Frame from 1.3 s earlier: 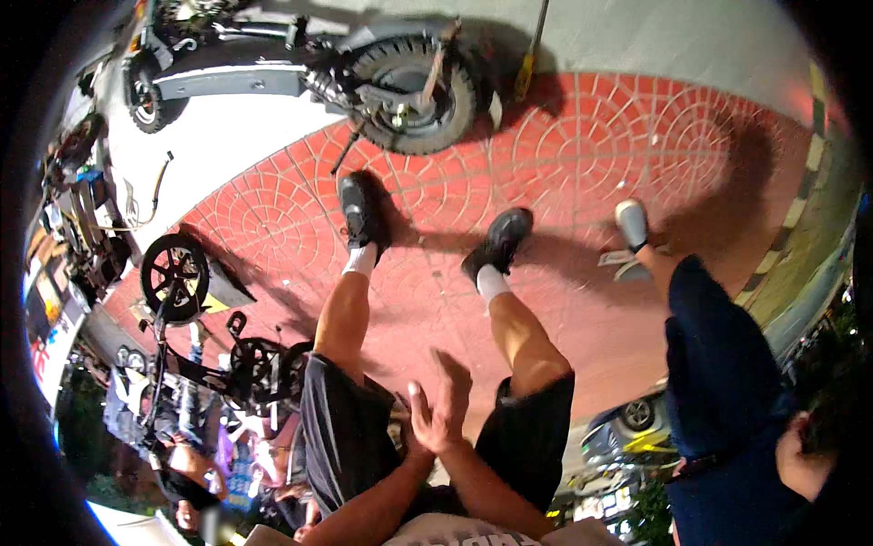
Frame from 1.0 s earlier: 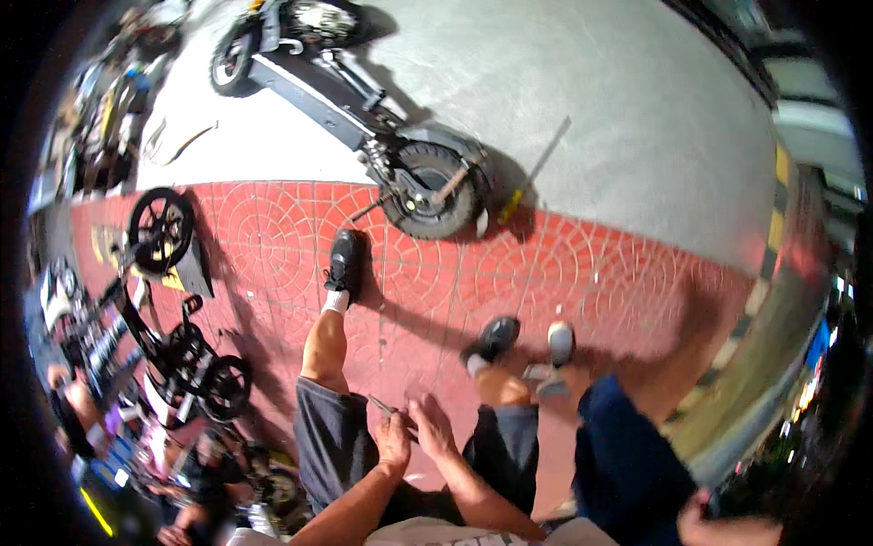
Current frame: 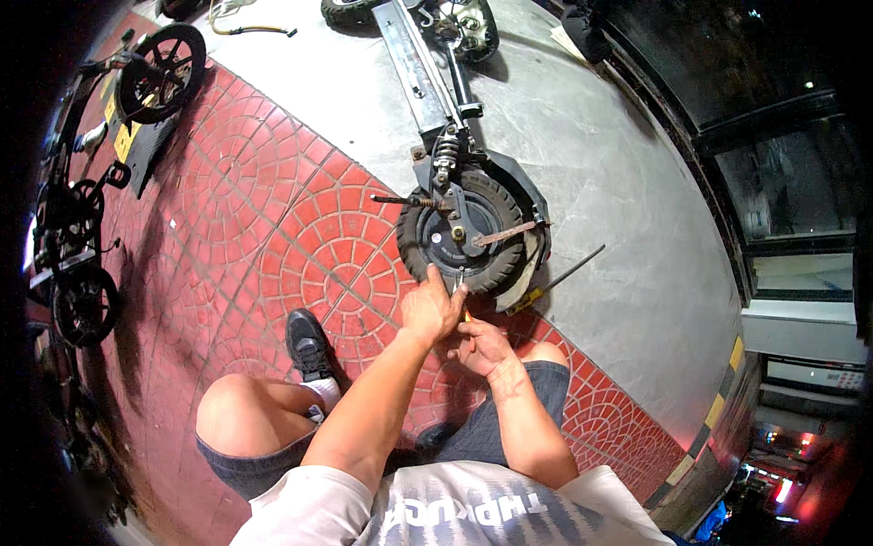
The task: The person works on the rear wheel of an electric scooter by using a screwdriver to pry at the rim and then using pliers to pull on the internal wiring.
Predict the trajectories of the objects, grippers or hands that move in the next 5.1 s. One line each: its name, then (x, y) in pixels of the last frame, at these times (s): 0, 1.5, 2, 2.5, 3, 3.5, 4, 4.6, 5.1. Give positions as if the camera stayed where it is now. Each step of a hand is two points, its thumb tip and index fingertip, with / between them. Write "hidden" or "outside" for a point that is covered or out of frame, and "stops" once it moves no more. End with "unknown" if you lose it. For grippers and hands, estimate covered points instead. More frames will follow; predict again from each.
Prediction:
orange-handled needle-nose pliers: (464, 303) hidden hidden hidden hidden hidden (471, 299) (463, 322) (459, 322)
left hand: (463, 289)/(431, 276) (474, 264)/(461, 268) (475, 263)/(459, 267) (474, 264)/(460, 266) (476, 262)/(460, 267) (477, 263)/(456, 268) (466, 270)/(451, 264) (455, 279)/(449, 293) (423, 260)/(422, 276)
right hand: (459, 320)/(446, 314) (460, 300)/(458, 304) (462, 302)/(459, 302) (464, 295)/(455, 296) (454, 299)/(461, 303) (463, 307)/(473, 304) (461, 314)/(474, 303) (454, 336)/(468, 321) (453, 339)/(464, 327)

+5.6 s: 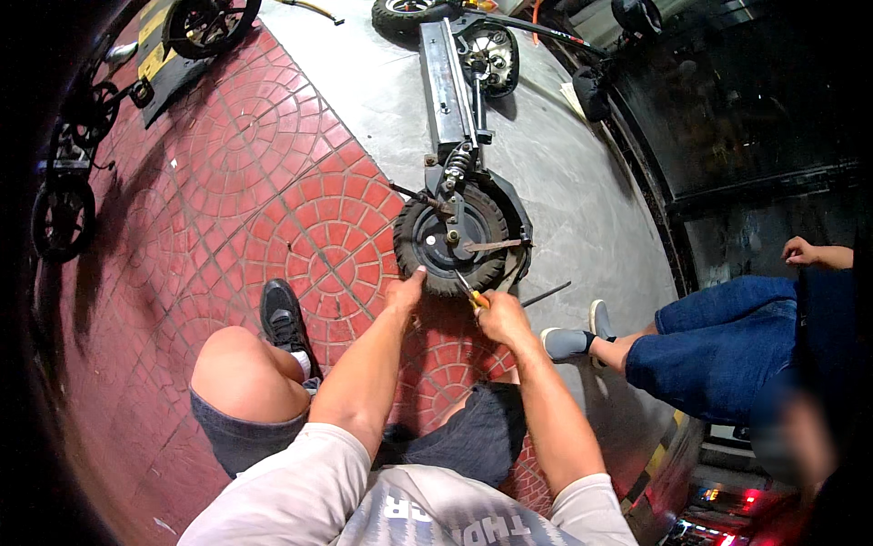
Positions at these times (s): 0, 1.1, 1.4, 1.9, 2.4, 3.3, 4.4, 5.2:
orange-handled needle-nose pliers: (475, 295) (432, 264) (430, 261) (424, 269) (423, 277) (442, 285) (424, 256) (430, 281)
left hand: (421, 265)/(404, 286) (425, 255)/(404, 272) (438, 259)/(422, 290) (441, 263)/(424, 290) (434, 255)/(411, 285) (428, 254)/(413, 289) stops
right hand: (477, 310)/(481, 302) (468, 283)/(475, 280) (466, 284)/(470, 279) (453, 290)/(462, 286) (439, 293)/(455, 288) (464, 283)/(466, 282) (456, 268)/(463, 267) (456, 287)/(457, 282)

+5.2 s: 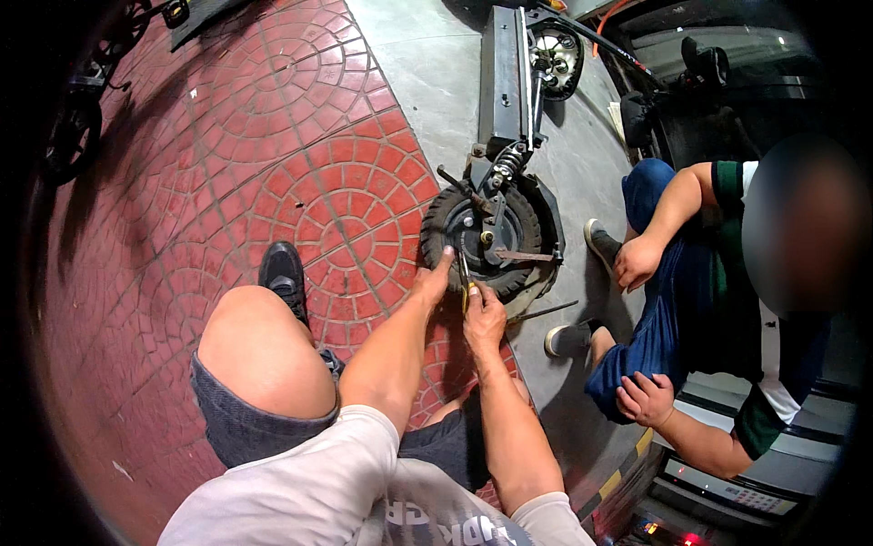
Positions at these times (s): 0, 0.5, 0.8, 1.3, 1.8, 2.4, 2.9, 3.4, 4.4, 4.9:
orange-handled needle-nose pliers: (467, 287) (462, 284) (460, 314) (440, 353) stops
long yellow-handled screwdriver: (532, 315) (532, 315) (532, 315) (532, 315) (530, 312) (558, 421) (542, 331) (541, 306) (535, 369) (541, 360)
left hand: (449, 248)/(427, 277) (439, 251)/(435, 282) (434, 260)/(430, 281) (418, 261)/(422, 279) (429, 255)/(424, 281) (431, 248)/(426, 276) (432, 240)/(420, 271) (430, 237)/(431, 254) (432, 235)/(426, 260) (432, 237)/(420, 272)
right hand: (475, 288)/(475, 282) (467, 278)/(469, 275) (460, 316)/(461, 320) (451, 346)/(452, 349) (482, 322)/(496, 318) (565, 452)/(565, 433) (571, 406)/(570, 381) (571, 397)/(567, 370) (560, 453)/(575, 421) (536, 406)/(549, 390)

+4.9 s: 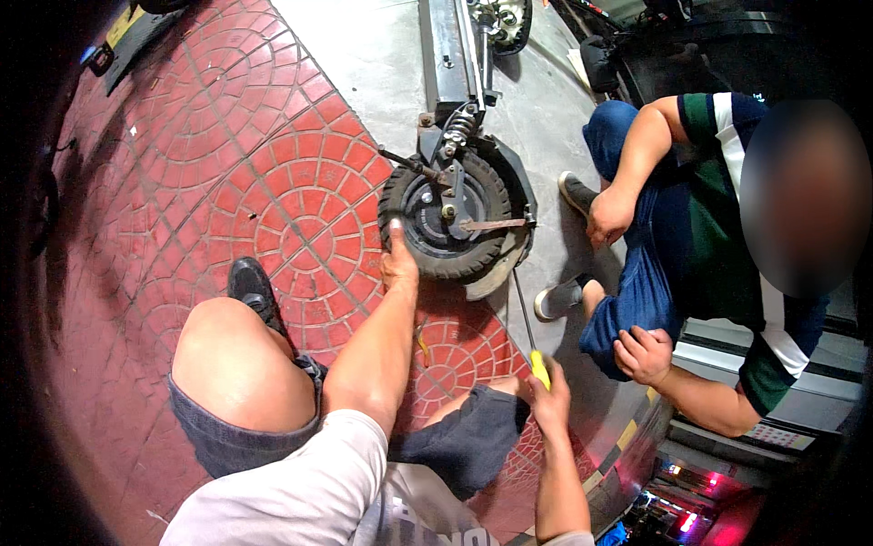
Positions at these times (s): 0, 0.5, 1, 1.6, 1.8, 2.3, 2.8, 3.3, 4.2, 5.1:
orange-handled needle-nose pliers: (420, 343) (418, 339) (444, 338) (457, 253) (449, 253) (445, 246) (441, 243) (431, 236) (438, 350) (445, 338)
long yellow-handled screwdriver: (529, 332) (459, 292) (459, 292) (459, 292) (459, 292) (459, 292) (459, 292) (459, 292) (459, 292) (492, 341)
left hand: (394, 220)/(391, 256) (397, 227)/(389, 264) (403, 229)/(395, 264) (402, 229)/(399, 263) (402, 229)/(402, 262) (402, 231)/(406, 263) (403, 231)/(403, 265) (401, 235)/(405, 271) (400, 225)/(390, 257) (401, 227)/(389, 260)
right hand: (533, 378)/(544, 360) (418, 347)/(426, 336) (444, 339)/(438, 352) (446, 256)/(449, 270) (443, 260)/(448, 257) (440, 254)/(447, 250) (436, 253)/(445, 250) (428, 248)/(436, 247) (446, 348)/(452, 342) (489, 363)/(502, 348)

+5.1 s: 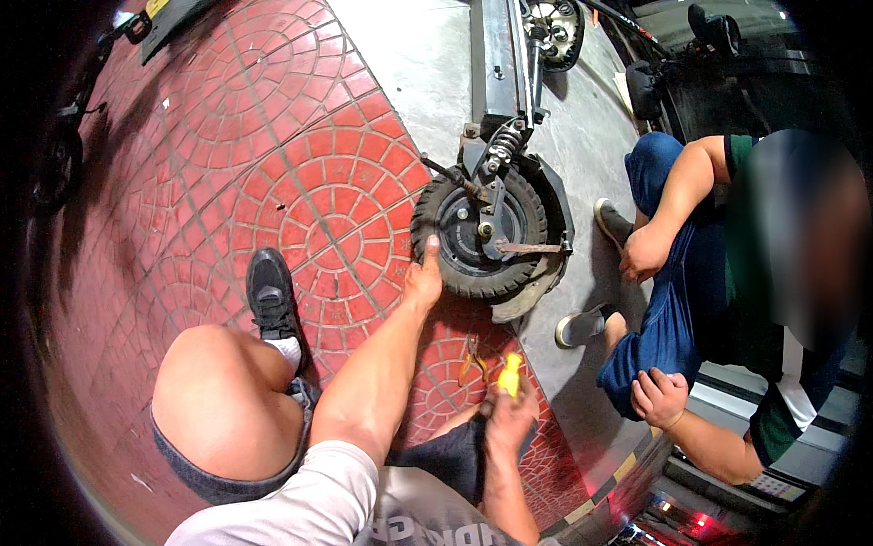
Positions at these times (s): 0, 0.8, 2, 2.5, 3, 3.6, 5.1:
long yellow-handled screwdriver: (511, 366) (599, 284) (566, 265) (551, 247) (544, 236) (553, 239) (540, 224)
right hand: (505, 386)/(520, 372) (773, 286)/(737, 274) (704, 262)/(667, 238) (647, 207)/(631, 201) (677, 194)/(621, 182) (681, 198)/(640, 190) (656, 149)/(588, 155)

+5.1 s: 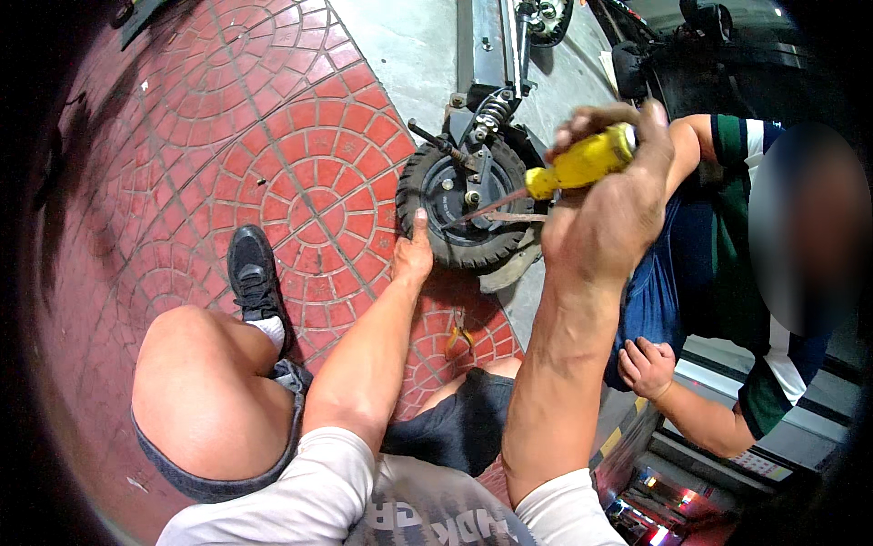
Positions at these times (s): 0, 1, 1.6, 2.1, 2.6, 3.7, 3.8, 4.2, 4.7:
long yellow-handled screwdriver: (536, 186) (573, 225) (534, 193) (572, 221) (557, 276) (531, 259) (522, 273) (508, 259) (534, 265)
left hand: (420, 211)/(404, 244) (422, 212)/(405, 245) (419, 207)/(398, 239) (421, 207)/(399, 239) (418, 199)/(391, 227) (410, 183)/(384, 204) (409, 183)/(389, 207) (406, 188)/(392, 203) (403, 190)/(392, 210)
right hand: (655, 115)/(587, 117) (713, 195)/(578, 237) (653, 144)/(589, 146) (782, 186)/(683, 237) (682, 226)/(619, 230) (649, 238)/(606, 237) (610, 246)/(577, 243) (575, 211)/(572, 225) (605, 208)/(595, 225)

